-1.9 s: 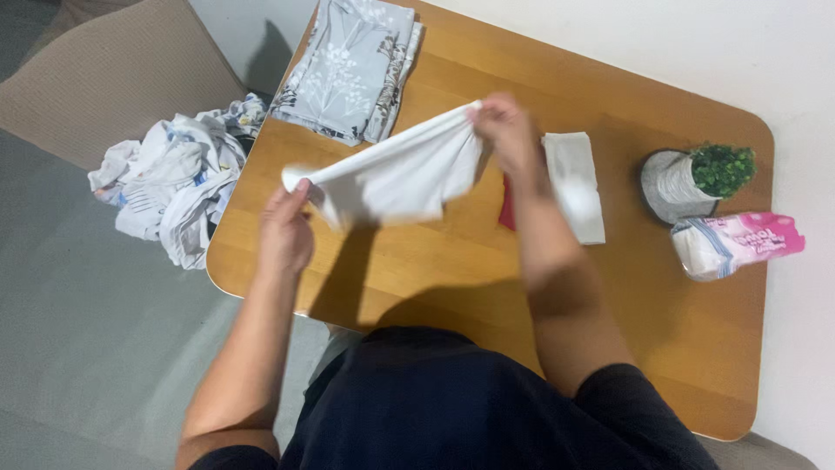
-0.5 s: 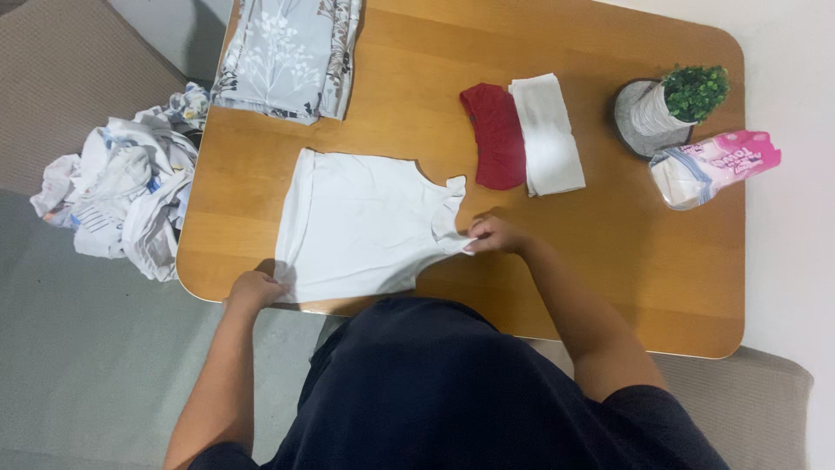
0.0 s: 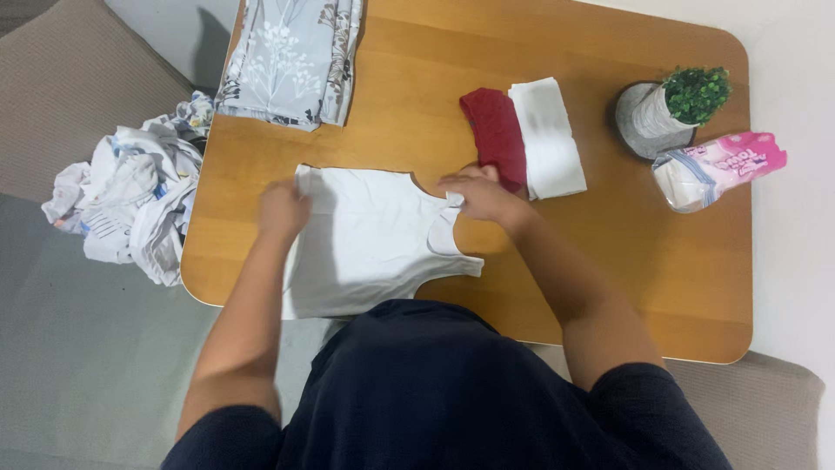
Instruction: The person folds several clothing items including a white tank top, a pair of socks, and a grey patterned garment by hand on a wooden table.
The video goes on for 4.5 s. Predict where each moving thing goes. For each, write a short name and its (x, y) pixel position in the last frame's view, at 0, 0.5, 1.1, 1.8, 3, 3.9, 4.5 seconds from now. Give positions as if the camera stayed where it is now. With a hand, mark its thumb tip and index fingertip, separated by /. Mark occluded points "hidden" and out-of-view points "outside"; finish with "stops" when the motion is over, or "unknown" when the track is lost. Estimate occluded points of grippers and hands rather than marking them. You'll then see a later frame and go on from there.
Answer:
white tank top: (369, 239) (375, 233) (378, 235) (377, 233) (383, 226) (388, 154) (392, 235)
left hand: (308, 199)/(299, 191) (306, 170)/(299, 169) (283, 164)/(286, 176) (277, 151)/(284, 164) (331, 174)/(316, 168) (271, 166)/(224, 131) (312, 228)/(301, 199)
right hand: (464, 207)/(442, 190) (478, 213)/(475, 208) (484, 211)/(493, 205) (491, 207)/(497, 200) (478, 199)/(486, 201) (526, 168)/(535, 159) (501, 226)/(509, 224)

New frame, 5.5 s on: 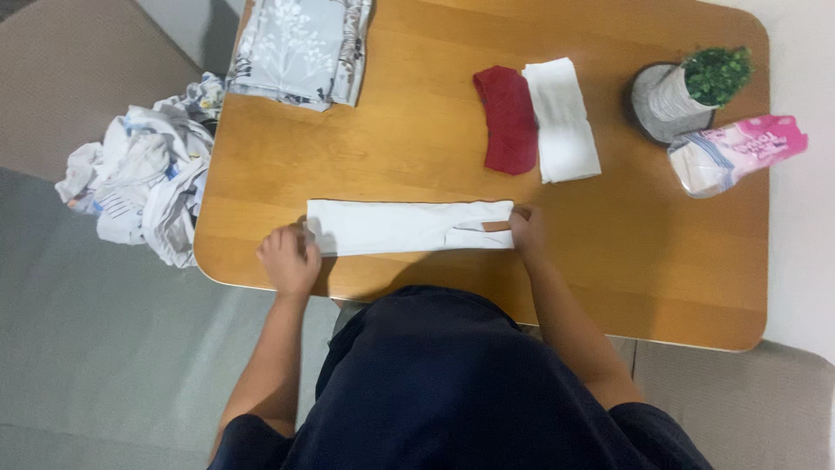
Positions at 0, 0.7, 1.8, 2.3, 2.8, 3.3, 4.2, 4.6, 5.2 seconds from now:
white tank top: (407, 226) (379, 220) (347, 234) (389, 151) (374, 120) (399, 155) stops
white tank top with thin straps: (171, 222) (171, 222) (171, 222) (141, 223) (169, 221) (137, 173) (427, 177) (445, 171) (426, 156)
left hand: (316, 246)/(307, 236) (331, 208)/(344, 209) (251, 266)/(248, 265) (166, 226)/(162, 222) (157, 233)/(159, 233) (114, 171)/(132, 161) (363, 141)/(372, 143) (280, 139)/(305, 136) (238, 103)/(229, 96)
right hand: (507, 212)/(515, 208) (424, 190)/(430, 193) (362, 278)/(334, 255) (384, 143)/(399, 113) (367, 115)/(386, 88) (288, 184)/(286, 171) (467, 172)/(459, 145) (551, 137)/(534, 117) (598, 89)/(608, 65)

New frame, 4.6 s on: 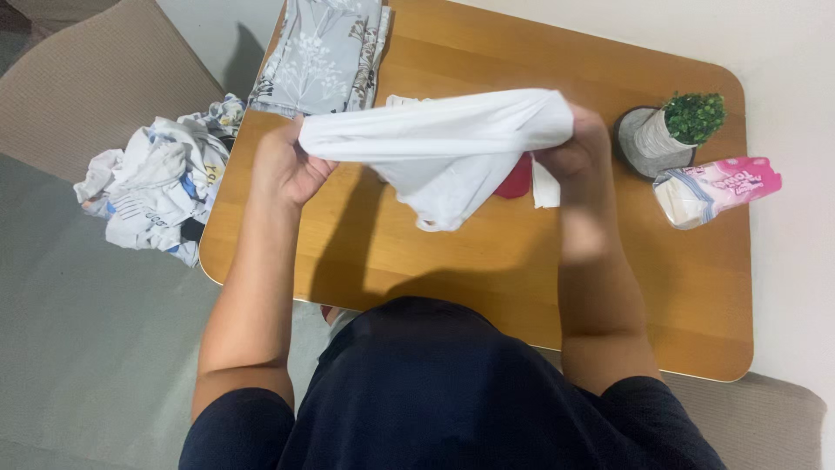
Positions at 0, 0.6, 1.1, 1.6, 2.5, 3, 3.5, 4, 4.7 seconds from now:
white tank top with thin straps: (441, 146) (424, 127) (465, 180) (444, 227) (466, 122) (427, 216) (428, 213) (425, 236) (419, 225)
left hand: (299, 112)/(321, 113) (269, 70)/(262, 64) (472, 345)/(485, 328) (405, 246)/(390, 249) (357, 152)/(338, 144) (336, 258)/(332, 251) (296, 240)/(292, 235) (294, 223)/(290, 226) (323, 177)/(321, 171)
right hand: (531, 113)/(518, 100) (571, 76)/(578, 56) (569, 92)/(573, 100) (510, 240)/(523, 254) (610, 157)/(627, 139) (509, 278)/(513, 281) (528, 294)/(528, 297) (505, 229)/(508, 233) (502, 209)/(512, 216)

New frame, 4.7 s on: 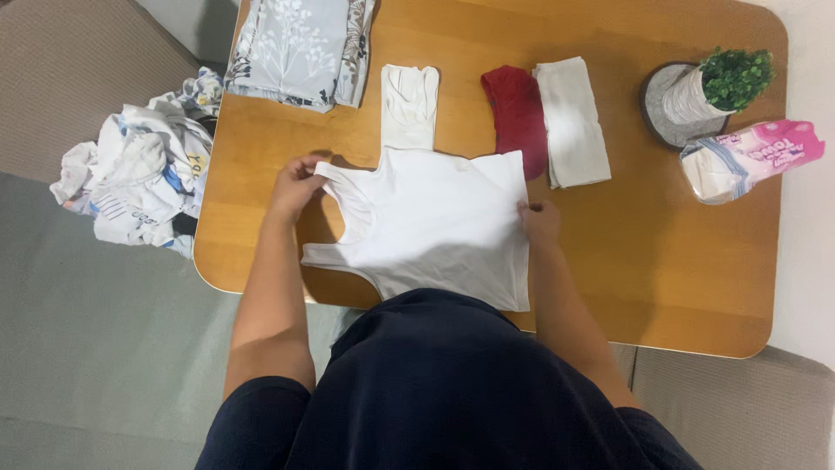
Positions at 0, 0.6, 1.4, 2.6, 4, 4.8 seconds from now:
white tank top with thin straps: (431, 225) (438, 226) (446, 237) (388, 147) (401, 242) (398, 238)
left hand: (323, 175)/(319, 167) (324, 179)/(320, 177) (327, 213)/(310, 208) (151, 96)/(143, 82) (258, 287)/(261, 271) (270, 201)/(255, 193)
right hand: (520, 200)/(529, 206) (520, 208)/(529, 213) (521, 220)/(543, 220) (582, 108)/(589, 76) (491, 274)/(499, 259) (486, 187)/(499, 183)

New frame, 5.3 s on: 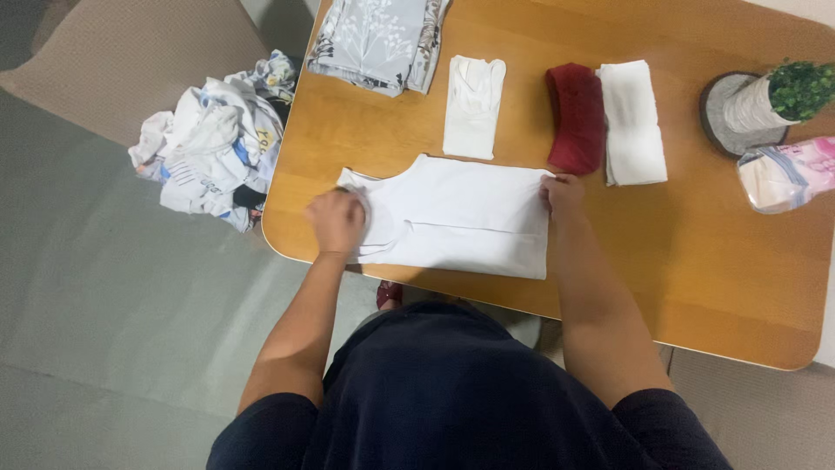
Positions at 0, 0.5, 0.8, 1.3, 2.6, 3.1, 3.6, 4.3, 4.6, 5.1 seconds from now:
white tank top with thin straps: (450, 218) (453, 217) (453, 233) (447, 238) (445, 236) (515, 249) (466, 240) (444, 238) (432, 245) (487, 84)
left hand: (348, 204)/(343, 197) (349, 177)/(344, 165) (342, 212)/(342, 205) (347, 218)/(346, 211) (413, 267)/(412, 262) (392, 250)/(392, 241) (429, 242)/(428, 234) (461, 248)/(474, 230) (421, 243)/(405, 208) (332, 235)/(313, 214)
right hand: (538, 168)/(541, 181) (541, 183)/(543, 182) (559, 233)/(560, 232) (543, 241)/(554, 252) (542, 264)/(556, 268) (616, 254)/(627, 251) (445, 264)/(450, 251) (458, 256)/(477, 228) (454, 254)/(484, 240) (509, 84)/(501, 63)

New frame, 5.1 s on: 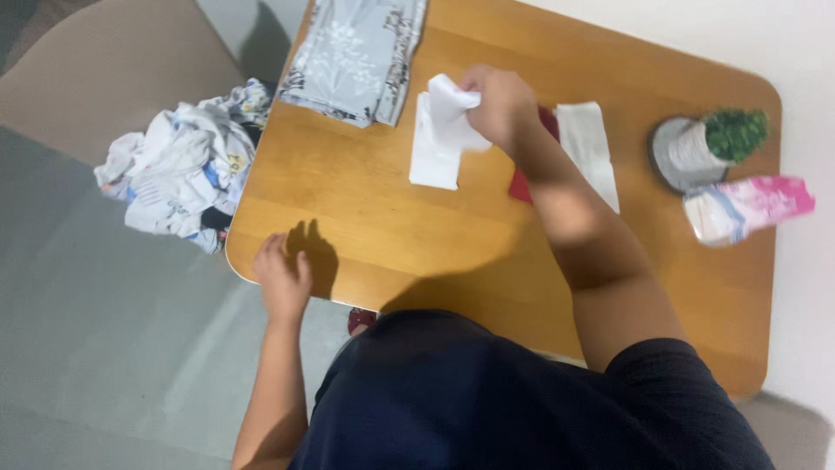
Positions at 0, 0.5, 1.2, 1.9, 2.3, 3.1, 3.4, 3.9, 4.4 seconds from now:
white tank top with thin straps: (455, 115) (458, 126) (457, 143) (472, 154) stops
white and black sock: hidden hidden hidden hidden (232, 193) (243, 152) (297, 187) (468, 163) (469, 201)
white and black sock: hidden hidden hidden hidden (232, 231) (241, 196) (233, 164) (450, 154) (462, 193)
left hand: (302, 255)/(283, 235) (295, 298)/(275, 284) (229, 268)/(212, 255) (270, 197)/(266, 197) (218, 196)/(206, 196) (225, 197)/(226, 208) (229, 170)/(219, 175) (427, 134)/(448, 120) (434, 171)/(430, 167)
right hand: (472, 115)/(464, 96) (457, 187)/(452, 173) (412, 178)/(424, 144) (262, 180)/(271, 166) (262, 193)/(256, 172) (254, 164)/(254, 151) (308, 181)/(308, 178) (484, 170)/(492, 155) (500, 216)/(495, 211)

